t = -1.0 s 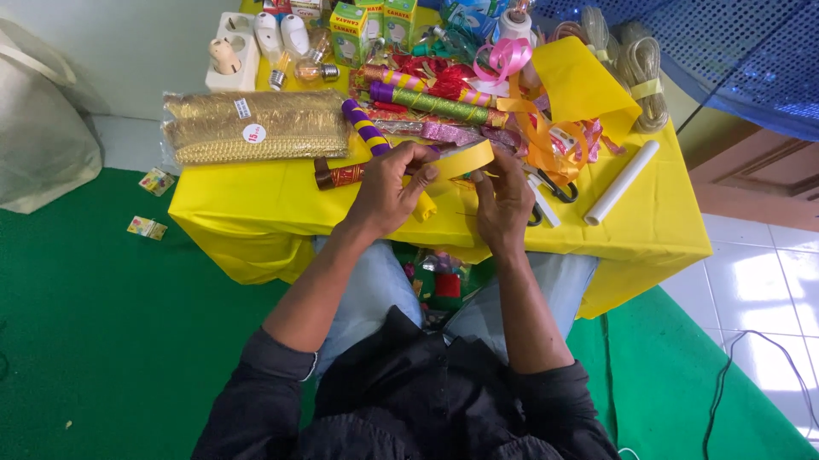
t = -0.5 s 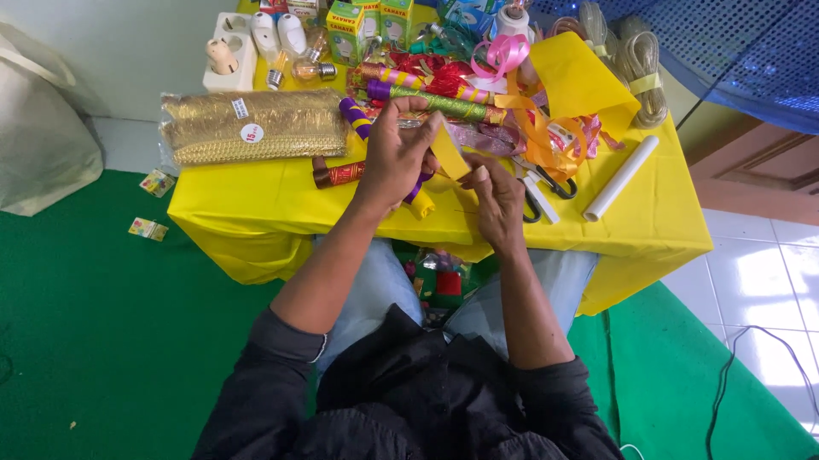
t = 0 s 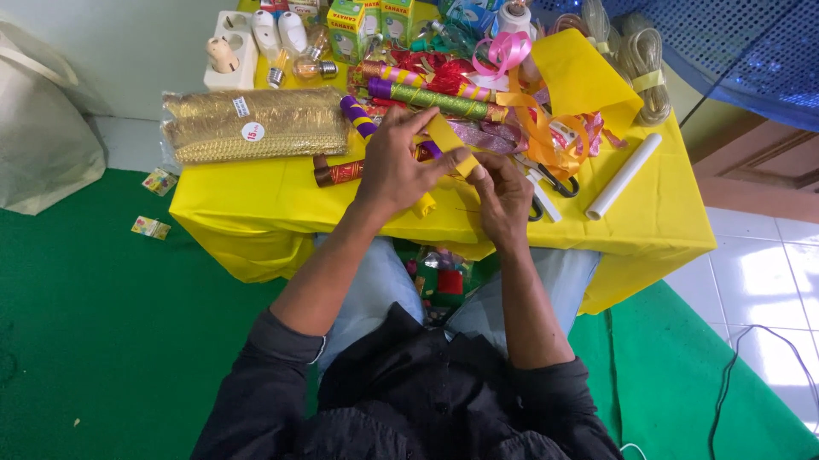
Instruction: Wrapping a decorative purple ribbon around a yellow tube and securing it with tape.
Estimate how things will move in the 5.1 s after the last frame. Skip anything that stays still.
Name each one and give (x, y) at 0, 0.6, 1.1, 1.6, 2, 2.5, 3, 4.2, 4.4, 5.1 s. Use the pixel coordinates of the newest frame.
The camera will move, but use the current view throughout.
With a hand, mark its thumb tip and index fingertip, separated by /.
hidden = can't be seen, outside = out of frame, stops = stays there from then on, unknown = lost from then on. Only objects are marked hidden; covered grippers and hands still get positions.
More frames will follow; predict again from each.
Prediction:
yellow tape roll: (449, 146) (455, 142) (457, 142) (463, 149) (460, 150) (457, 144) (446, 101) (440, 109) (441, 110) (450, 121)
patterned mauve-pink ribbon: (484, 135) (484, 135) (484, 135) (484, 135) (484, 135) (484, 135) (484, 135) (493, 118) (514, 110) (529, 128)
left hand: (468, 153)/(434, 110) (455, 135)/(432, 115) (450, 127)/(443, 105) (453, 146)/(459, 135) (456, 154)/(449, 146) (449, 147)/(450, 139) (441, 121)/(429, 108) (433, 130)/(423, 120) (433, 131)/(425, 120) (442, 141)/(432, 139)
right hand: (478, 166)/(471, 154) (473, 170)/(476, 147) (474, 169)/(479, 154) (473, 166)/(482, 154) (474, 166)/(481, 153) (486, 154)/(490, 137) (574, 138)/(572, 135) (543, 119)/(520, 121) (574, 106)/(561, 79) (555, 157)/(568, 137)

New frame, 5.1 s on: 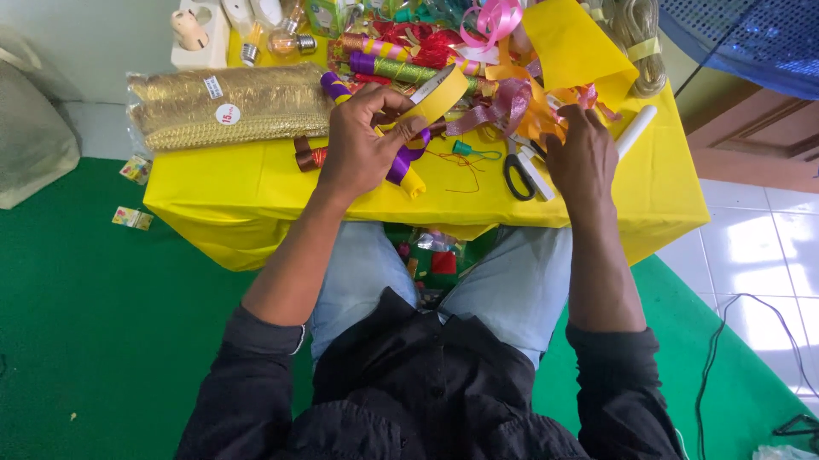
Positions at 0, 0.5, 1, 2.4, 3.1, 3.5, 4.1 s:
yellow tape roll: (435, 97) (457, 130) (439, 114) (379, 99) (391, 102) (387, 102) (448, 132)
orange ribbon: (543, 110) (562, 74) (553, 92) (568, 109) stops
left hand: (426, 120)/(416, 117) (448, 152)/(437, 143) (429, 144)/(417, 138) (378, 137)/(371, 136) (389, 139)/(383, 142) (385, 140)/(379, 142) (442, 174)/(430, 171)
right hand: (546, 132)/(560, 111) (592, 65)/(598, 51) (503, 129)/(537, 88) (577, 100)/(587, 83) (479, 173)/(488, 156) (508, 172)/(512, 153) (533, 160)/(531, 154)

